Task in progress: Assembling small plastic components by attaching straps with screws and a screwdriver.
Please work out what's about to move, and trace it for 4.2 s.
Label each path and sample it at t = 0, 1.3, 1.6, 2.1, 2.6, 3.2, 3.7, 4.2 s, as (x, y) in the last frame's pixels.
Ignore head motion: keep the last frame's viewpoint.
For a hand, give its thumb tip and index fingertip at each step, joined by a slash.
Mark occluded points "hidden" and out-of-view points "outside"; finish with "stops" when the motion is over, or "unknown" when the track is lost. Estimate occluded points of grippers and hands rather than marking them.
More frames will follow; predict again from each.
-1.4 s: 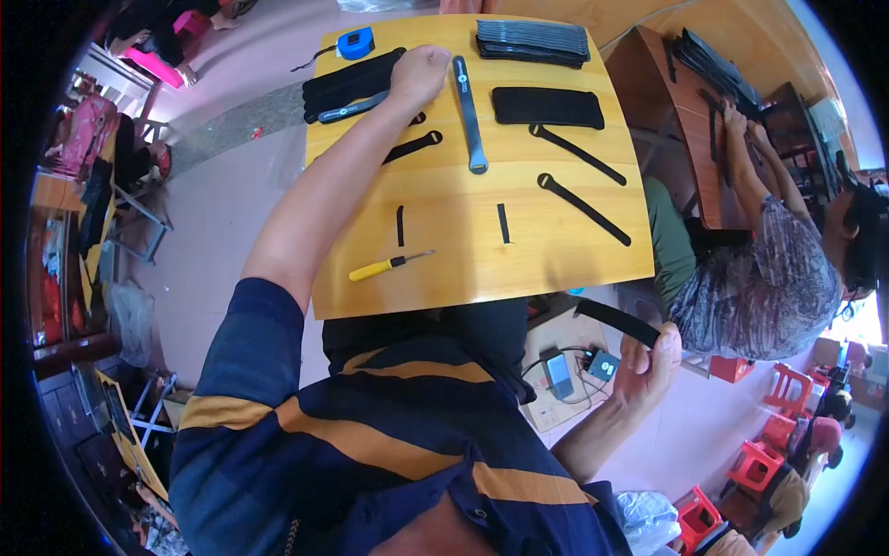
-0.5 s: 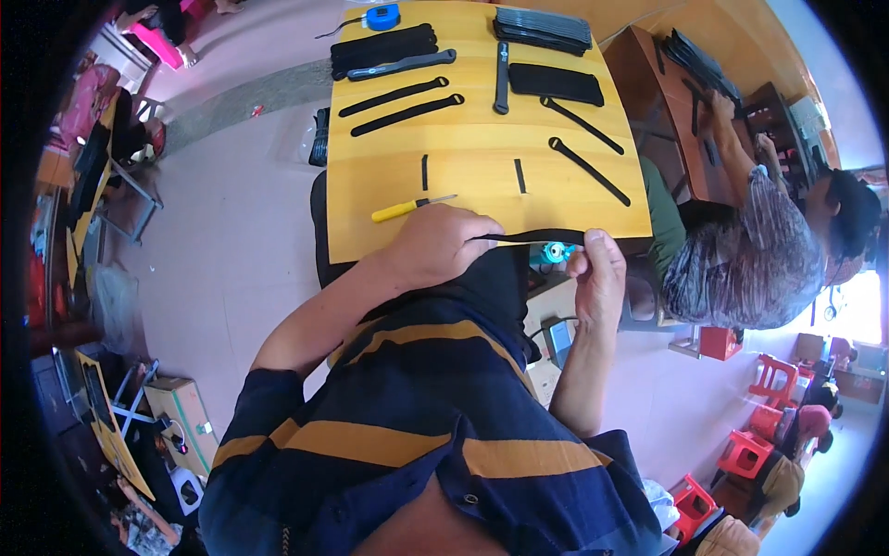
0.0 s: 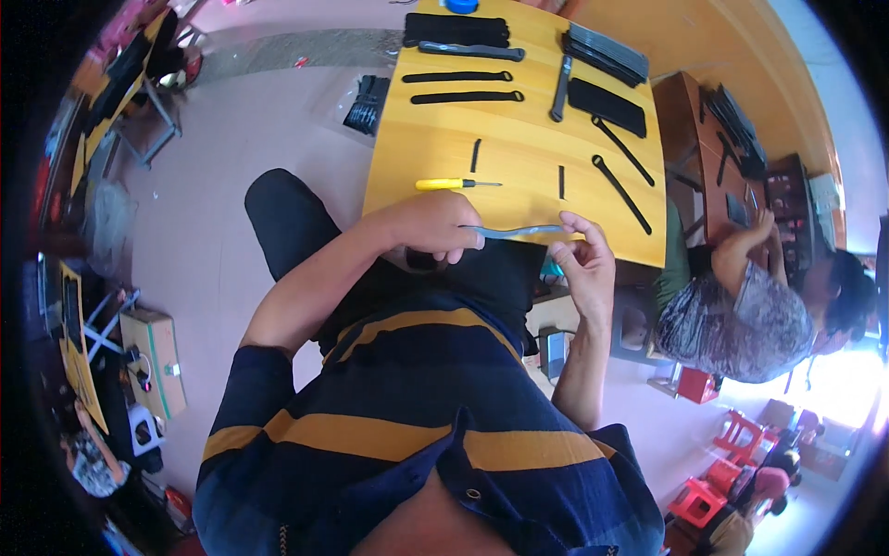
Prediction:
grey and black buckle strap: (517, 232) (514, 173) (523, 156) stops
left hand: (481, 243)/(461, 255) (463, 168)/(456, 174) (471, 147)/(472, 151) (466, 142)/(461, 145) stops
right hand: (554, 243)/(561, 219) (571, 187)/(562, 187) (575, 180)/(567, 180) stops

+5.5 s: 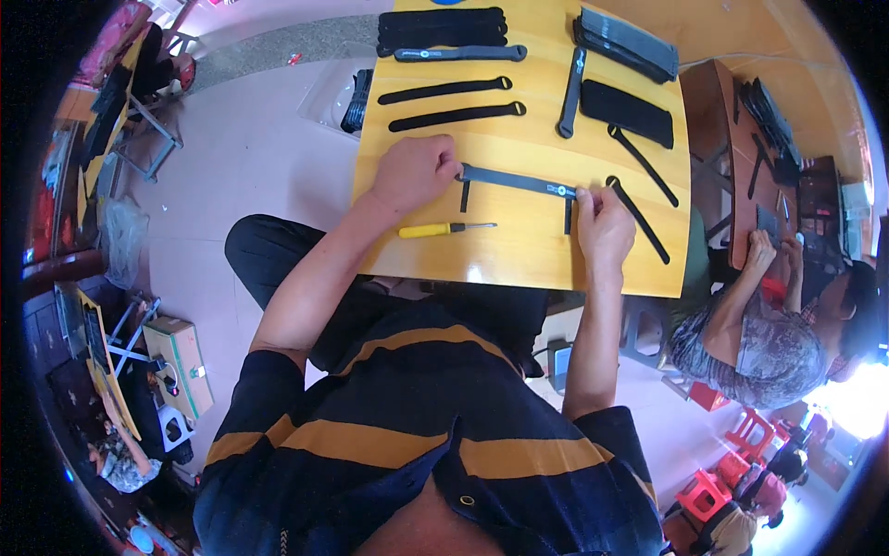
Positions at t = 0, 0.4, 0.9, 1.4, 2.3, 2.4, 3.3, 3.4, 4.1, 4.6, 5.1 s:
grey and black buckle strap: (457, 114) (457, 114) (457, 114) (457, 114) (457, 114) (457, 114) (439, 136) (421, 145) (420, 179) (538, 234) (561, 238)
yellow-handled screwdriver: (443, 228) (443, 228) (443, 228) (443, 228) (443, 228) (443, 228) (443, 228) (443, 228) (443, 228) (442, 229) (394, 202)
left hand: (454, 166)/(442, 166) (479, 123)/(472, 119) (483, 136)/(488, 129) (482, 135)/(484, 132) (435, 130)/(437, 119) (441, 125)/(439, 108) (427, 149)/(417, 137) (410, 155)/(399, 141) (399, 188)/(403, 188) (445, 239)/(443, 216) (365, 211)/(371, 195)
right hand: (583, 192)/(593, 204) (520, 140)/(532, 109) (531, 133)/(537, 102) (579, 145)/(583, 115) (604, 151)/(622, 132) (599, 155)/(617, 134) (514, 184)/(517, 166) (515, 185)/(517, 168) (441, 211)/(429, 202) (546, 231)/(525, 232) (568, 239)/(553, 240)

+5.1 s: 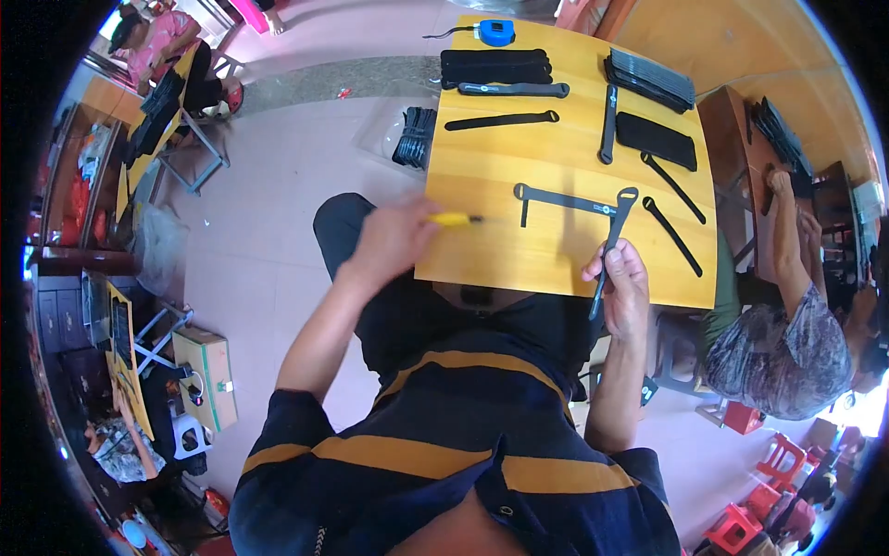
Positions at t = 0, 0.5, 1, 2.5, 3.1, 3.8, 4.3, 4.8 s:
grey and black buckle strap: (610, 247) (599, 263) (560, 261) (569, 205) stops
yellow-handled screwdriver: (457, 218) (462, 100) (475, 100) stops
left hand: (430, 225)/(436, 211) (443, 106)/(439, 99) (515, 222)/(512, 212) (509, 202)/(498, 210) stops
right hand: (616, 248)/(602, 251) (599, 266)/(589, 274) (559, 264)/(555, 275) (623, 221)/(617, 217) stops

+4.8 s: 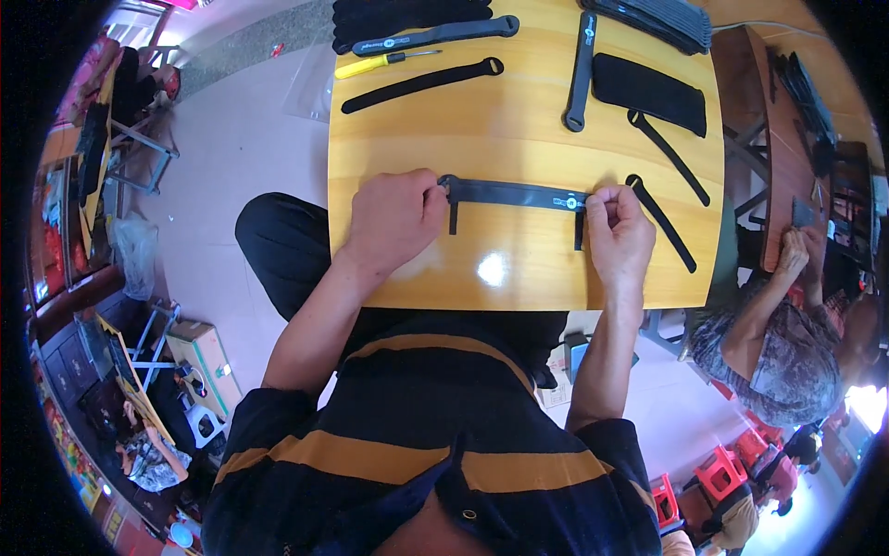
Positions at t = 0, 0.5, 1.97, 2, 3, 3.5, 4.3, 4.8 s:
left hand: (441, 190)/(428, 200) (440, 188)/(427, 198) (477, 127)/(481, 123) (478, 128)/(481, 123) (481, 131)/(485, 127) (479, 128)/(482, 122) (512, 142)/(507, 130) (440, 119)/(435, 102)
right hand: (594, 198)/(596, 202) (597, 197)/(604, 201) (567, 152)/(567, 107) (570, 151)/(570, 108) (583, 113)/(601, 81) (588, 126)/(593, 98) (605, 132)/(609, 97) (611, 130)/(619, 98)

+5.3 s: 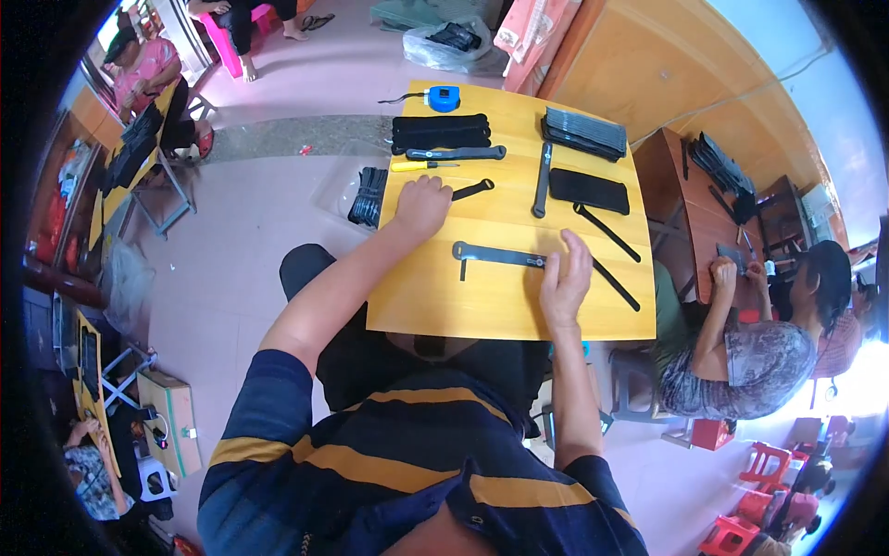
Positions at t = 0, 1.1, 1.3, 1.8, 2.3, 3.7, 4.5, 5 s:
grey and black buckle strap: (457, 193) (385, 245) (402, 252) (493, 294) (485, 338) (504, 263) stops
left hand: (447, 205)/(441, 200) (377, 251)/(378, 242) (395, 260)/(396, 251) (480, 329)/(477, 315) (446, 288)/(444, 282) (449, 259)/(444, 268) stops
right hand: (556, 255)/(565, 234) (508, 286)/(540, 255) (546, 281)/(575, 260) (493, 279)/(482, 263) (471, 303)/(455, 313) (563, 268)/(559, 278) stops

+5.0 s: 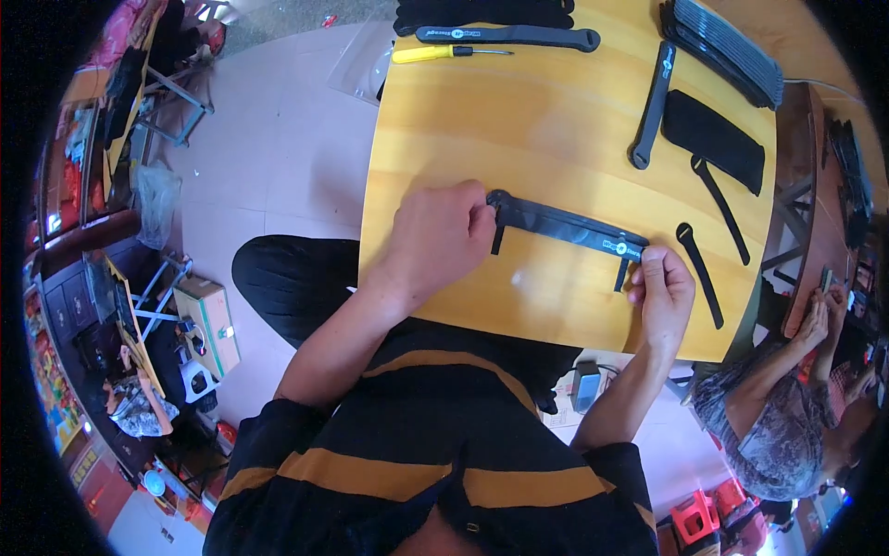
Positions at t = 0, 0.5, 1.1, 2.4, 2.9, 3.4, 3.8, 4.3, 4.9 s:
grey and black buckle strap: (567, 231) (568, 231) (572, 235) (571, 241) (574, 240) (573, 242) (571, 264) stops
left hand: (487, 208)/(473, 216) (486, 212)/(473, 217) (483, 206)/(471, 211) (484, 197)/(479, 197) (482, 201)/(472, 202) (482, 194)/(477, 192) (496, 190)/(487, 186) (493, 190)/(488, 181) (544, 155)/(537, 154)
right hand: (650, 247)/(638, 256) (648, 248)/(636, 256) (647, 240)/(634, 254) (643, 237)/(647, 232) (644, 240)/(643, 247) (653, 234)/(656, 242) (519, 152)/(532, 114) (620, 158)/(626, 128) (622, 163)/(640, 135)

